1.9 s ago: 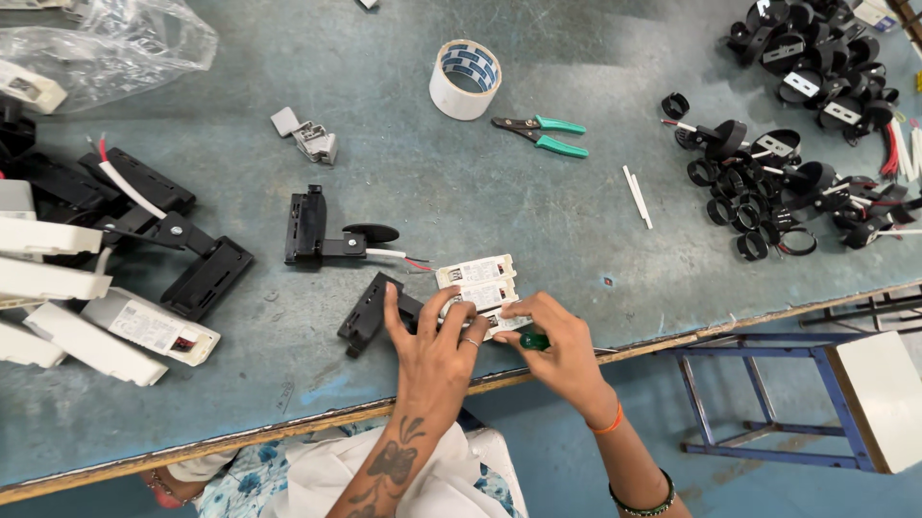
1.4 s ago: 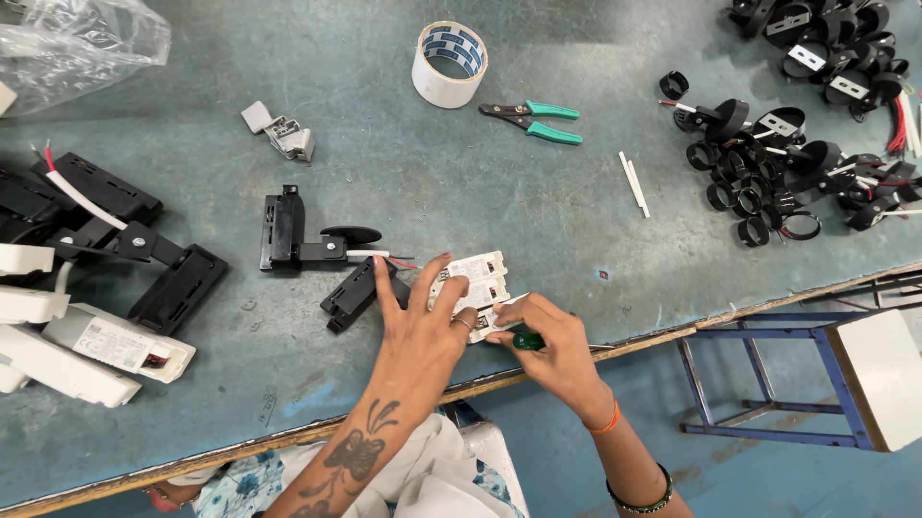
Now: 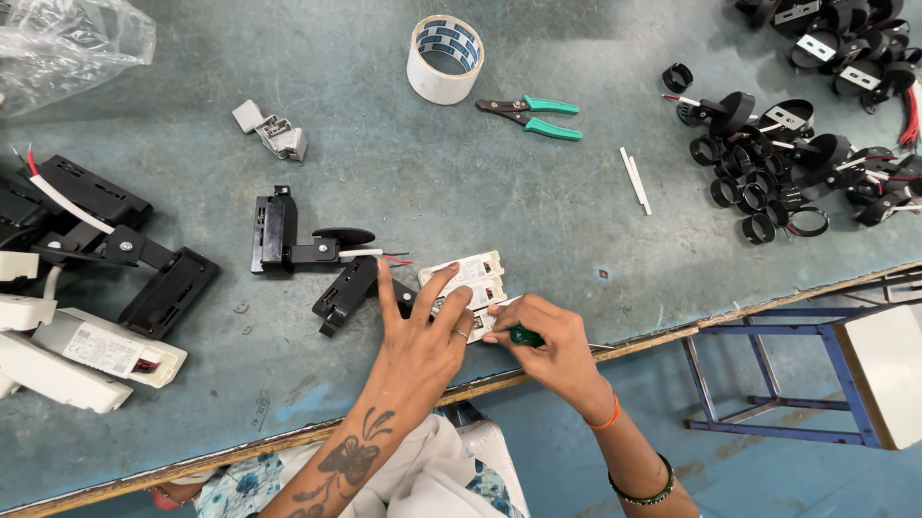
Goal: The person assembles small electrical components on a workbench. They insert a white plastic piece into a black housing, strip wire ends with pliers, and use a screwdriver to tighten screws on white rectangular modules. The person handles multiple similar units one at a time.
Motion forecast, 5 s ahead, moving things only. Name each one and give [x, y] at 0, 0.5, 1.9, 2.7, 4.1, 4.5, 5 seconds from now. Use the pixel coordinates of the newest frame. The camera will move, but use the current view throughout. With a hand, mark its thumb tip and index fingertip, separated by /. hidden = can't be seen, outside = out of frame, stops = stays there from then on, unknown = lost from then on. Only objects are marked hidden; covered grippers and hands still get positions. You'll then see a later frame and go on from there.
green-handled screwdriver: [527, 337] [531, 334] [553, 320] [579, 333] [445, 279] [443, 281] [467, 273]
white rectangular driver module: [487, 322] [487, 322] [492, 318] [472, 342] stops
white rectangular driver module: [475, 295] [475, 295] [475, 295] [475, 295] hidden hidden [443, 266]
black track adapter with wires: [353, 294] [353, 294] [351, 299] [334, 312] [339, 389] stops
black track adapter with wires: [288, 240] [288, 240] [288, 240] [288, 240] [265, 241] [266, 237] [296, 256]
left hand: [458, 336]/[460, 319] [464, 334]/[467, 321] [457, 332]/[464, 321] [432, 337]/[433, 307] [384, 275]/[375, 268] [373, 269]/[379, 261] [410, 258]/[416, 252]
right hand: [493, 337]/[500, 332] [489, 336]/[499, 322] [613, 288]/[579, 332] [617, 309]/[591, 338] [403, 277]/[419, 270] [408, 289]/[423, 280] [439, 269]/[454, 262]

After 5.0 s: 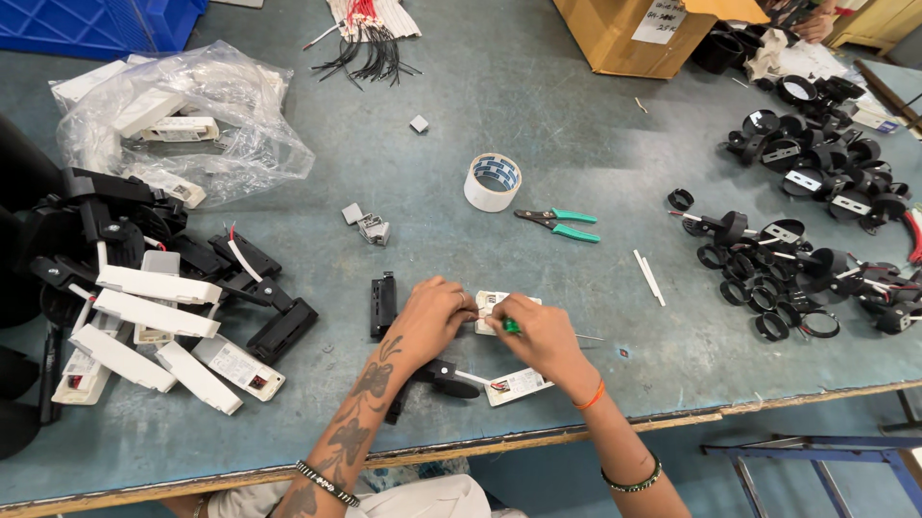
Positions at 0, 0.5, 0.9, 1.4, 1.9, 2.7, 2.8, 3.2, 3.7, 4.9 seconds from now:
green-handled screwdriver: [513, 327] [530, 331] [529, 330] [526, 329] [622, 291] [540, 293] [539, 293] [533, 294] [531, 291] [572, 301]
white rectangular driver module: [493, 325] [502, 330] [500, 326] [499, 328] [509, 329] stops
right hand: [491, 323]/[503, 318] [505, 328]/[507, 317] [503, 327]/[505, 316] [503, 327]/[504, 316] [639, 268]/[595, 303] [574, 243]/[563, 292] [573, 244]/[562, 293] [566, 245]/[557, 292] [559, 243]/[551, 290] [530, 282]/[533, 291]

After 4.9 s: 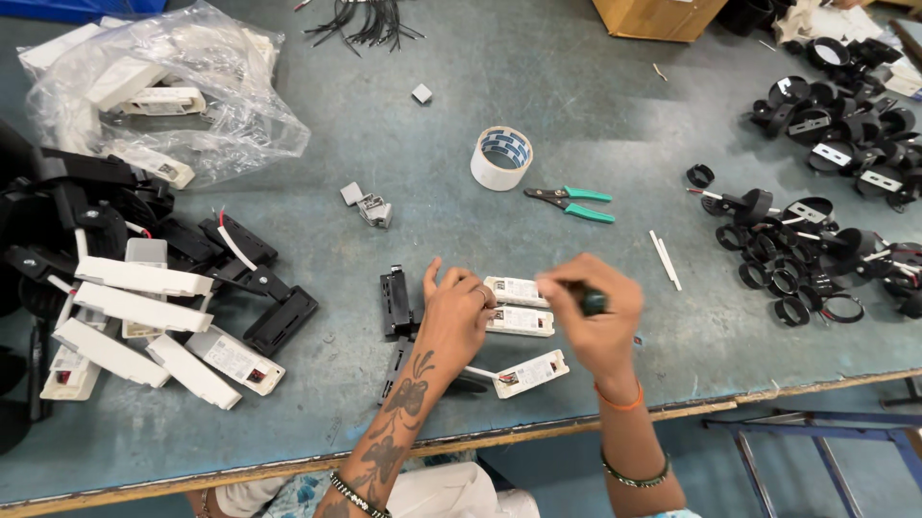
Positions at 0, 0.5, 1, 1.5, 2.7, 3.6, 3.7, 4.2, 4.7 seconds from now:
green-handled screwdriver: [588, 299] [528, 321] [542, 337] [542, 335] [581, 285] [560, 287] stops
black track adapter with wires: [399, 305] [400, 307] [398, 306] [398, 305] [418, 317] stops
right hand: [542, 279]/[545, 287] [510, 314]/[510, 309] [514, 327]/[511, 314] [515, 328]/[511, 315] [626, 252]/[583, 293] [601, 246]/[568, 290] [596, 246]/[565, 290] [589, 249]/[563, 292] [588, 249]/[563, 291]

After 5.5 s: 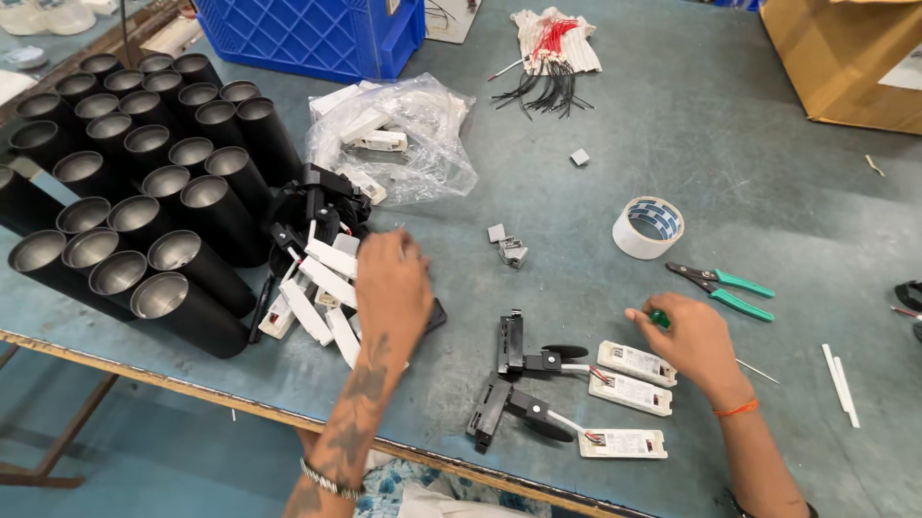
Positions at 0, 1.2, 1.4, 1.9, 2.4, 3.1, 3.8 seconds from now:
green-handled screwdriver: [660, 319] [666, 313] [665, 313] [653, 315] [661, 335] [745, 302] [742, 303]
white rectangular driver module: [637, 364] [637, 364] [637, 364] [637, 364] [631, 347] [633, 335] [633, 335]
black track adapter with wires: [431, 312] [524, 288] [524, 286] [524, 283] [521, 286] [522, 288] [514, 287]
left hand: [424, 264]/[417, 250] [611, 303]/[617, 303] [609, 303]/[614, 303] [610, 307]/[609, 303] [604, 314]/[602, 310] [607, 322]/[603, 316] [598, 320]/[592, 315]
right hand: [629, 317]/[647, 318] [631, 311]/[635, 298] [633, 314]/[634, 302] [632, 315]/[631, 308] [639, 367]/[641, 338] [713, 281]/[704, 300] [712, 282]/[705, 305]

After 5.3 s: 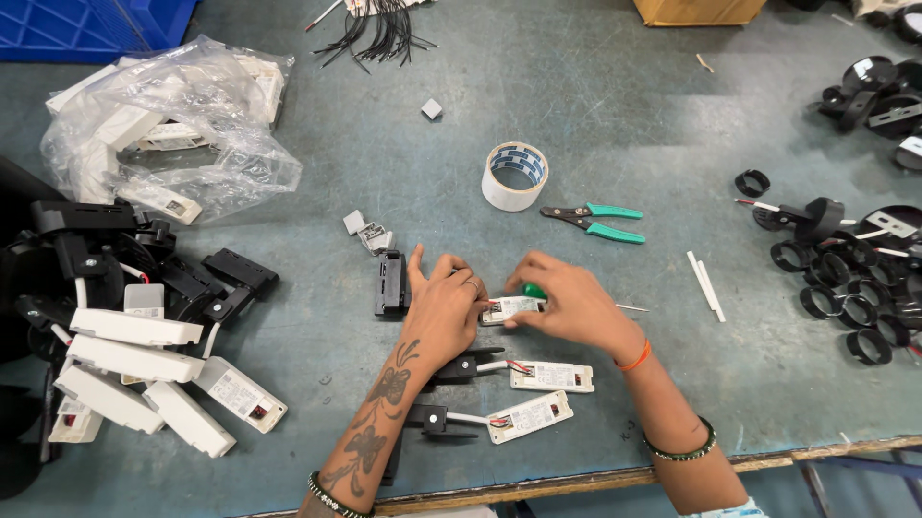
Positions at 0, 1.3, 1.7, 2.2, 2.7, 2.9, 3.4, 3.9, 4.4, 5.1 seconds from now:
green-handled screwdriver: [536, 291] [544, 271] [548, 281] [541, 282] [539, 281] [538, 280] [529, 290] [557, 287] [512, 283] [506, 279]
white rectangular driver module: [514, 309] [513, 309] [510, 309] [510, 308] [509, 308] [509, 309] [509, 309] [496, 307] stops
left hand: [482, 306]/[478, 305] [474, 305]/[476, 303] [476, 304]/[473, 303] [476, 303]/[474, 302] [476, 302]/[474, 302] [478, 303]/[475, 301] [472, 306]/[479, 302] [478, 302]/[479, 292] [466, 298]/[463, 287] [464, 304]/[464, 291]
right hand: [513, 318]/[517, 294] [570, 231]/[545, 259] [589, 244]/[565, 285] [582, 239]/[560, 282] [582, 238]/[559, 281] [575, 239]/[558, 281] [557, 253]/[546, 291] [532, 276]/[527, 291] [496, 300]/[492, 292] [491, 293]/[487, 286]

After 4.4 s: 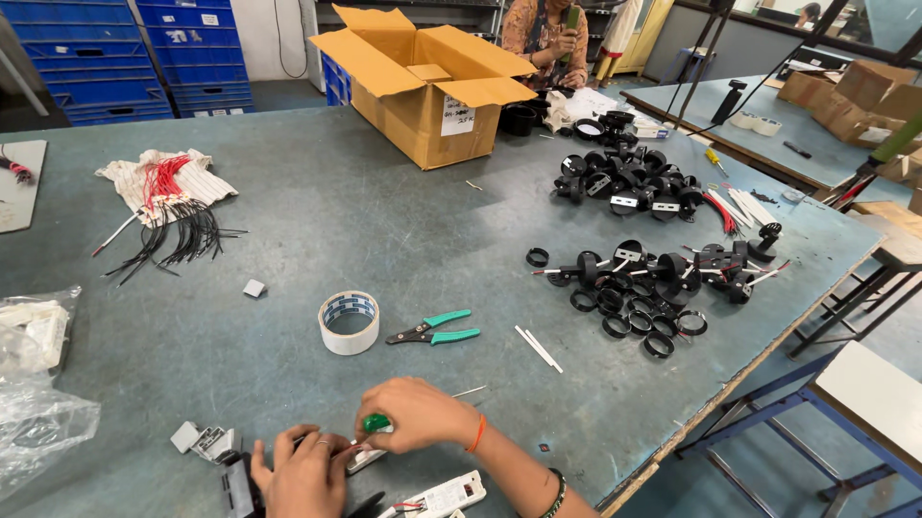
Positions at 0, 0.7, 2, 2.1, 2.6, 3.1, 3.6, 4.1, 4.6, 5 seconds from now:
green-handled screwdriver: [379, 422] [374, 419] [372, 421] [369, 423] [362, 428] [359, 450] [353, 450] [353, 430] [364, 429] [356, 439]
white rectangular driver module: [367, 455] [372, 451] [369, 457] [367, 457] [353, 463] [346, 455] [337, 455] [345, 457] [352, 458] [341, 448]
black track adapter with wires: [239, 485] [237, 488] [227, 499] [224, 499] [214, 500] [207, 512] outside outside outside [198, 517]
left hand: [348, 454]/[342, 443] [346, 461]/[343, 448] [339, 459]/[335, 450] [332, 458]/[329, 449] [323, 459]/[318, 453] [317, 462]/[310, 455] [314, 456]/[298, 448] [307, 461]/[306, 451] [322, 455]/[314, 455] [313, 465]/[308, 459]
right hand: [368, 446]/[363, 440] [363, 440]/[358, 435] [355, 455]/[354, 443] [350, 454]/[349, 441] [336, 458]/[340, 443] [343, 475]/[336, 443] [334, 476]/[328, 444] [326, 452]/[323, 436] [339, 449]/[337, 433] [342, 478]/[327, 437]

